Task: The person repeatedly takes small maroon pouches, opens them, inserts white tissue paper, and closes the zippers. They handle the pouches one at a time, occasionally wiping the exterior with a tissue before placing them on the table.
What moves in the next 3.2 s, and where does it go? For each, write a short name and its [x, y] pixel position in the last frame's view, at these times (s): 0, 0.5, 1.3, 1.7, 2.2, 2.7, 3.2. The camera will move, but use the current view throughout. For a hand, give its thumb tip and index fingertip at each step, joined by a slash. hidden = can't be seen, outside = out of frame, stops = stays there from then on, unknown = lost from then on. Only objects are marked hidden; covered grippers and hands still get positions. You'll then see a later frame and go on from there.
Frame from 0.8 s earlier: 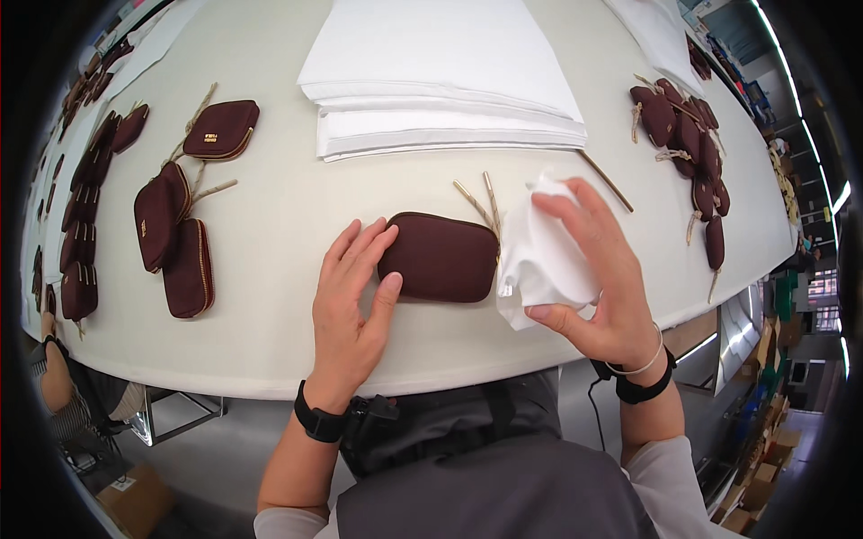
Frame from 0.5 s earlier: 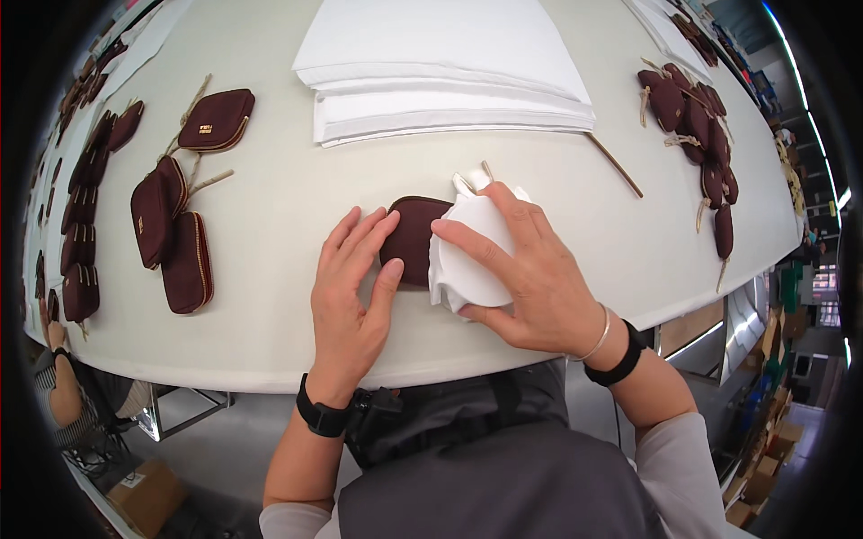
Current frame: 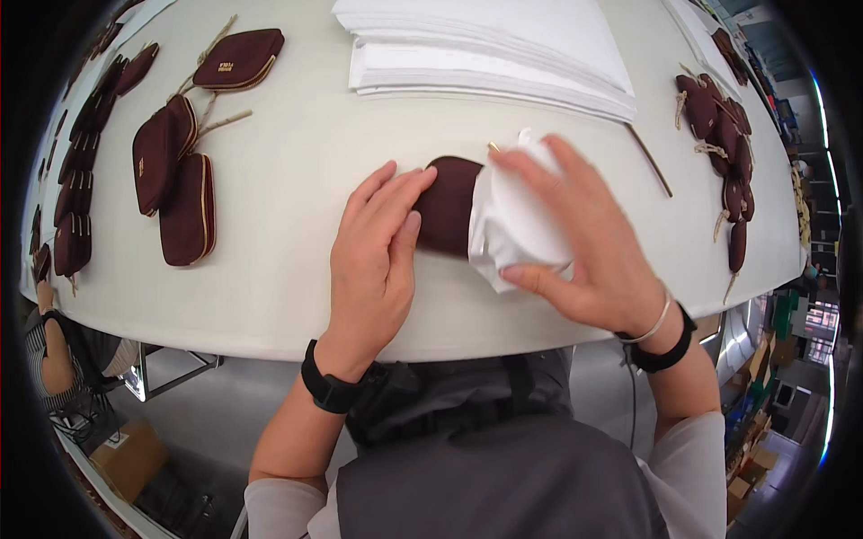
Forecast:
maroon zippered pouch: [456, 206] [476, 215] [494, 276] [498, 301] [488, 328] [486, 329] [478, 337]
white cloth-wrapped wad: [523, 216] [560, 153] [639, 191] stops
left hand: [412, 214]/[428, 173] [393, 201]/[382, 156] [471, 289]/[433, 192] [482, 329]/[486, 277] [479, 355]/[489, 317] [475, 354]/[479, 321] [466, 363]/[465, 353]
right hand: [521, 265]/[511, 154] [547, 194]/[558, 98] [509, 321]/[535, 263] [516, 329]/[538, 284] [497, 350]/[504, 318] [486, 357]/[502, 313] [487, 358]/[488, 346]

